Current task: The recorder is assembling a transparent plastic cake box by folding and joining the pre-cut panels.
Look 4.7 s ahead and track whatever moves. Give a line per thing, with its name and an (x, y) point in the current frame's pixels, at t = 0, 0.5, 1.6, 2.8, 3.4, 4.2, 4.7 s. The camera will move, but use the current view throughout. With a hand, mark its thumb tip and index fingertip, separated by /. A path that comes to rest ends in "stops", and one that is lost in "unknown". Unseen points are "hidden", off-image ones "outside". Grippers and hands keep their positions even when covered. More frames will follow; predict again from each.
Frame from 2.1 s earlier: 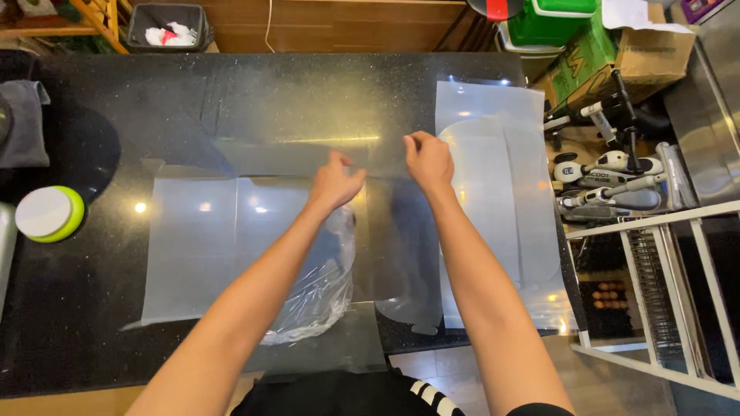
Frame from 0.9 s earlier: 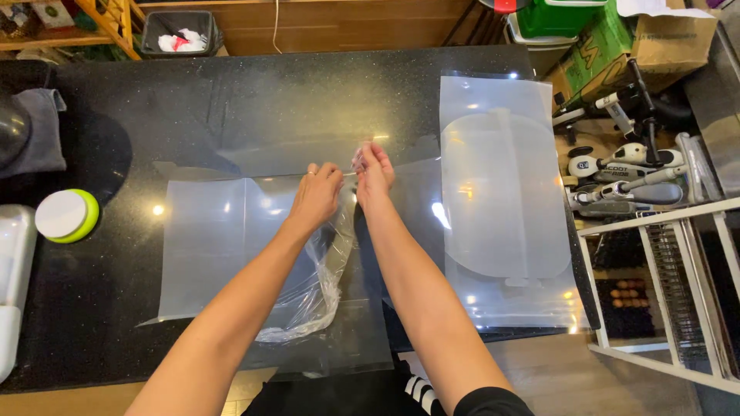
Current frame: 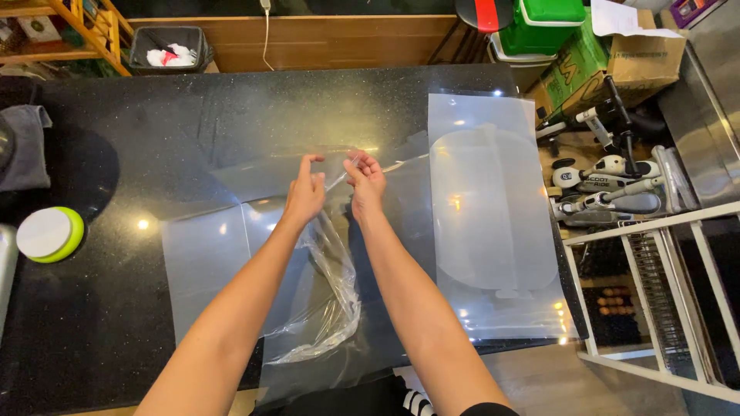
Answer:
clear pre-cut plastic box panel: (324, 266) (322, 264) (318, 255) (324, 258) (336, 251) (325, 236) (330, 239)
thin protective plastic film: (321, 283) (319, 281) (271, 261) (141, 283) (225, 283) (218, 285) (210, 284)
left hand: (321, 175)/(319, 158) (323, 168)/(313, 159) (246, 181)/(244, 188) (120, 207)/(127, 226) (182, 229)/(193, 229) (197, 233)/(189, 226) (191, 244)/(152, 227)
right hand: (346, 162)/(358, 152) (357, 161)/(357, 154) (304, 154)/(335, 173) (285, 167)/(329, 179) (196, 162)/(197, 167) (202, 151)/(196, 155) (206, 187)/(211, 194)

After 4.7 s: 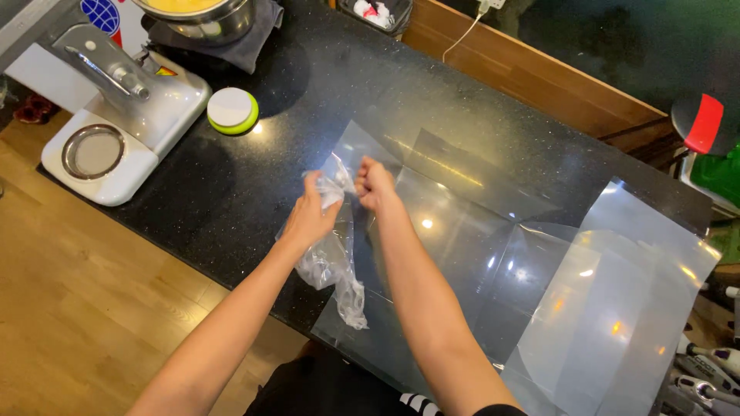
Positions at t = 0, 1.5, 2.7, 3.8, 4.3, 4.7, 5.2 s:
clear pre-cut plastic box panel: (434, 260) (438, 258) (445, 262) (463, 262) stops
thin protective plastic film: (332, 243) (246, 271) (274, 248) (247, 213) (298, 178) (364, 211) (446, 238)
left hand: (337, 201)/(318, 170) (255, 259)/(249, 248) (289, 226)/(274, 234) (241, 186)/(250, 193) (292, 200)/(278, 187) (392, 223)/(371, 207) (430, 206)/(437, 201)
right hand: (363, 156)/(365, 164) (332, 221)/(338, 216) (303, 233)/(296, 239) (301, 226)/(294, 233) (285, 205)/(298, 178) (371, 198)/(358, 193) (483, 210)/(428, 191)

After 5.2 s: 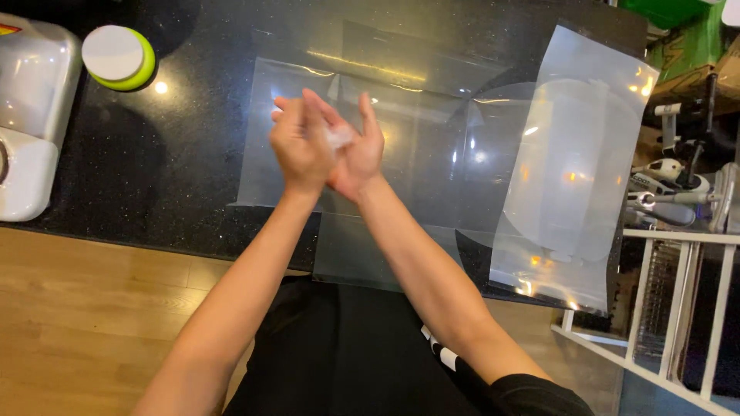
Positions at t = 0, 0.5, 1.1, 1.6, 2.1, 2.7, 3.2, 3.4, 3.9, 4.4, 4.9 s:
clear pre-cut plastic box panel: (393, 162) (393, 162) (385, 158) (398, 162) (385, 150) (359, 109) (356, 103) (356, 101) (354, 104) (350, 102) (349, 100)
thin protective plastic film: (335, 138) (352, 130) (247, 190) (167, 235) (255, 196) (357, 172) (353, 164) (352, 165) (336, 172) (320, 182) (306, 184)
left hand: (302, 104)/(312, 97) (368, 111)/(368, 87) (129, 158)/(159, 200) (137, 209)/(148, 199) (273, 168)/(283, 190) (385, 173)/(368, 170) (384, 169)/(359, 160) (381, 168)/(359, 159) (365, 176)/(347, 163) (347, 174)/(341, 176) (323, 178)/(319, 181)
right hand: (366, 94)/(299, 88) (395, 116)/(338, 108) (321, 274)/(329, 250) (464, 323)/(428, 252) (425, 223)/(423, 217) (375, 153)/(362, 163) (372, 147)/(353, 148) (370, 146)/(352, 147) (358, 153)/(341, 152) (351, 151)/(333, 146) (348, 145)/(331, 140)

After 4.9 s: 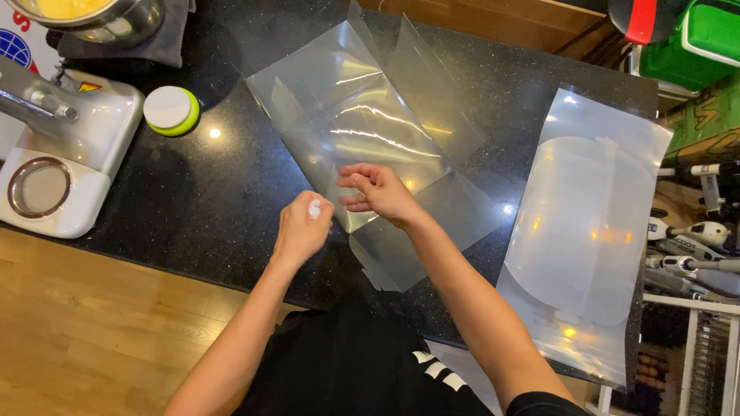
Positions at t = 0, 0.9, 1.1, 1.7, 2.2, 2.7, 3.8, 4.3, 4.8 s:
clear pre-cut plastic box panel: (372, 141) (375, 168) (383, 170) (421, 162) (461, 127) (550, 119) (565, 118) (548, 100) (509, 128)
thin protective plastic film: (314, 209) (316, 193) (309, 192) (344, 191) hidden hidden hidden hidden hidden
thin protective plastic film: (335, 150) (320, 149) (311, 144) (333, 131) (397, 81) (526, 70) (566, 36) (538, 10) (518, 17)
left hand: (330, 204)/(327, 207) (344, 186)/(327, 201) (329, 180)/(331, 190) (324, 152)/(332, 155) (411, 98)/(419, 116) (516, 96)/(515, 93) (566, 67)/(571, 34) (532, 10)/(528, 40) outside/(505, 67)
right hand: (353, 176)/(340, 172) (401, 174)/(388, 170) (423, 172)/(409, 168) (495, 163)/(478, 156) (570, 139)/(565, 128) (546, 40)/outside outside outside outside

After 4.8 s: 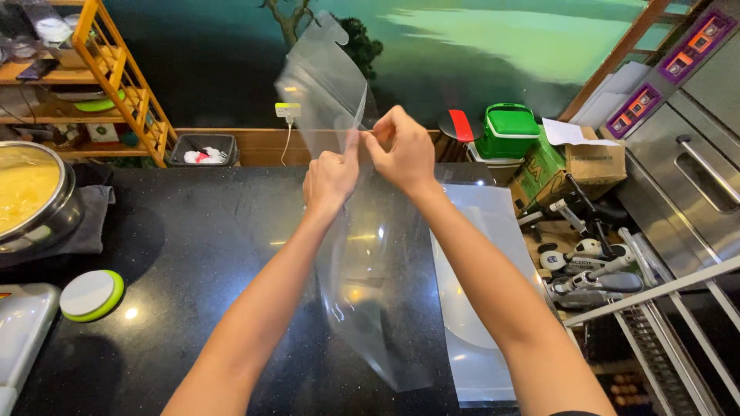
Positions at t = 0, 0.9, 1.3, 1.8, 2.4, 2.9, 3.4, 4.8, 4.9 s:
clear pre-cut plastic box panel: (364, 220) (341, 240) (344, 252) (329, 246) (332, 236) (339, 219) (337, 203) (267, 256) (269, 236)
thin protective plastic film: (341, 150) (303, 193) (321, 224) (294, 211) (292, 194) (252, 171) (248, 155) (180, 203) (170, 183)
left hand: (359, 135)/(350, 180) (271, 136)/(280, 136) (326, 143)/(301, 125) (273, 107)/(268, 89) (272, 136)/(256, 136) (201, 181)/(194, 164) (157, 125)/(166, 109) (157, 176)/(179, 183) (125, 164)/(147, 172)
right hand: (366, 133)/(382, 129) (377, 153)/(391, 155) (373, 160)/(390, 160) (337, 150)/(373, 159) (374, 119)/(385, 142) (438, 114)/(428, 138) (474, 164)/(439, 177) (285, 166)/(308, 161) (299, 160)/(324, 154)

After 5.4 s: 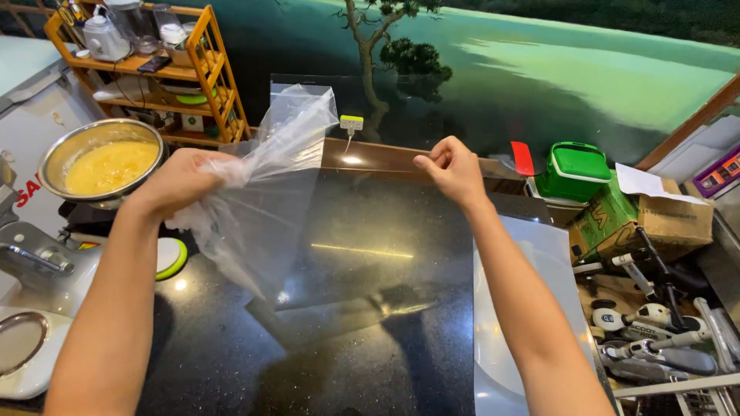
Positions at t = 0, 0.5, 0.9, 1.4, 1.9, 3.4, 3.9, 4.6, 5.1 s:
clear pre-cut plastic box panel: (364, 220) (378, 189) (391, 189) (392, 192) (385, 199) (389, 233) (397, 204) (426, 205) (410, 209)
thin protective plastic film: (254, 179) (239, 156) (244, 187) (231, 191) (247, 186) (295, 185) (260, 210) (230, 262) (256, 336)
left hand: (231, 168)/(242, 164) (175, 166)/(184, 160) (207, 190)/(223, 185) (212, 190)/(221, 187) (248, 184)/(241, 169) (296, 173)/(303, 163) (237, 219)/(226, 198) (202, 269)/(193, 269) (263, 319)/(265, 302)
right hand: (418, 159)/(436, 161) (466, 140)/(480, 143) (493, 144)/(508, 146) (495, 156)/(508, 160) (485, 171)/(502, 176) (365, 170)/(372, 152) (409, 146)/(432, 111) (447, 123)/(464, 73) (425, 135)/(433, 106)

